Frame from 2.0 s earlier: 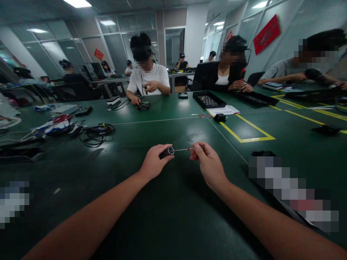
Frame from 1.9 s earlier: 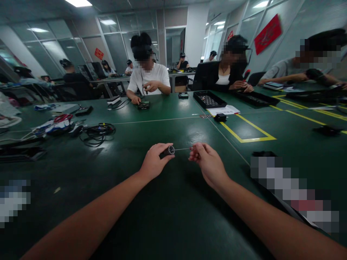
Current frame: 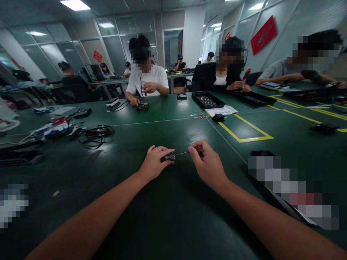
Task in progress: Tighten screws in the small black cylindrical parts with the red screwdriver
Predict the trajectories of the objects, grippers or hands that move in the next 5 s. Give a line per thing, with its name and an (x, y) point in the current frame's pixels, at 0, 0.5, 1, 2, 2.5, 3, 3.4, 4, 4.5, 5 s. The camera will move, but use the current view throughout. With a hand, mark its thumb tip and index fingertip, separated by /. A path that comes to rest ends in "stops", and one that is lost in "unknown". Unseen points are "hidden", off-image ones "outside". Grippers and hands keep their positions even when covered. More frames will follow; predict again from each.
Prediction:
small black cylindrical part: (169, 157) (168, 157) (169, 157) (175, 159) (145, 148) (68, 152) (49, 158) (49, 158) (51, 158) (52, 158)
left hand: (172, 161)/(175, 151) (172, 161)/(175, 151) (172, 161)/(174, 151) (179, 161)/(179, 158) (155, 148)/(153, 149) (71, 146)/(73, 144) (49, 154)/(50, 151) (54, 155)/(50, 150) stops
right hand: (189, 147)/(190, 150) (188, 148)/(189, 150) (191, 146)/(192, 148) (195, 145)/(192, 142) (193, 146)/(190, 143) (191, 147)/(188, 144) (190, 149)/(187, 146) stops

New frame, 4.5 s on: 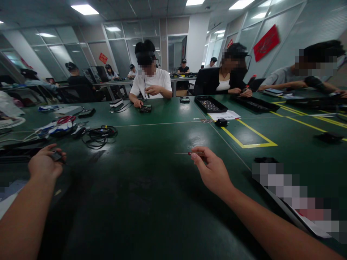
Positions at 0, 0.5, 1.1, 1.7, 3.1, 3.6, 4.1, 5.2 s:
small black cylindrical part: (56, 156) (57, 156) (63, 153) (156, 154) (170, 158) stops
left hand: (61, 155)/(56, 148) (61, 153)/(57, 147) (66, 151)/(61, 145) (156, 161)/(160, 148) (174, 163)/(177, 153) stops
right hand: (192, 154)/(190, 151) (192, 155)/(189, 151) (191, 154)/(189, 152) (192, 154)/(191, 154) (197, 150)/(189, 152) stops

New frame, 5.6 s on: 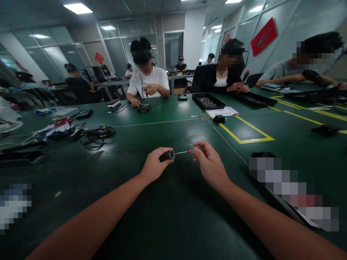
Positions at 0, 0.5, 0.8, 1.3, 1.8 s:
small red screwdriver: (189, 152) (196, 149) (194, 149) (193, 150) (195, 147)
left hand: (171, 160)/(173, 150) (172, 159)/(175, 148) (171, 161)/(174, 150) (174, 162)/(176, 151) (167, 153)/(169, 147)
right hand: (193, 147)/(191, 147) (200, 143)/(198, 148) (198, 142)/(196, 146) (197, 145)/(195, 148) (200, 143)/(197, 145)

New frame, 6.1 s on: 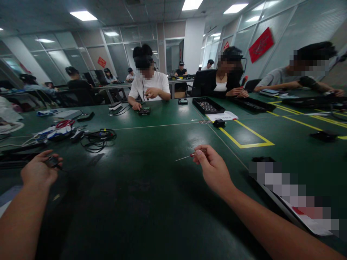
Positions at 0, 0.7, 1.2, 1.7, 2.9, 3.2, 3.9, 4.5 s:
small black cylindrical part: hidden (53, 162) (53, 162) (52, 163) (55, 161) (53, 160) (56, 156) (68, 149)

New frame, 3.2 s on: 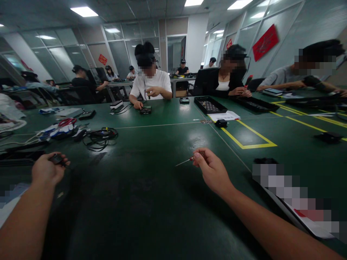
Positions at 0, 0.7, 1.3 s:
small black cylindrical part: (56, 159) (59, 155) (71, 148)
left hand: (59, 156)/(57, 154) (60, 154)/(56, 152) (74, 147)/(68, 146)

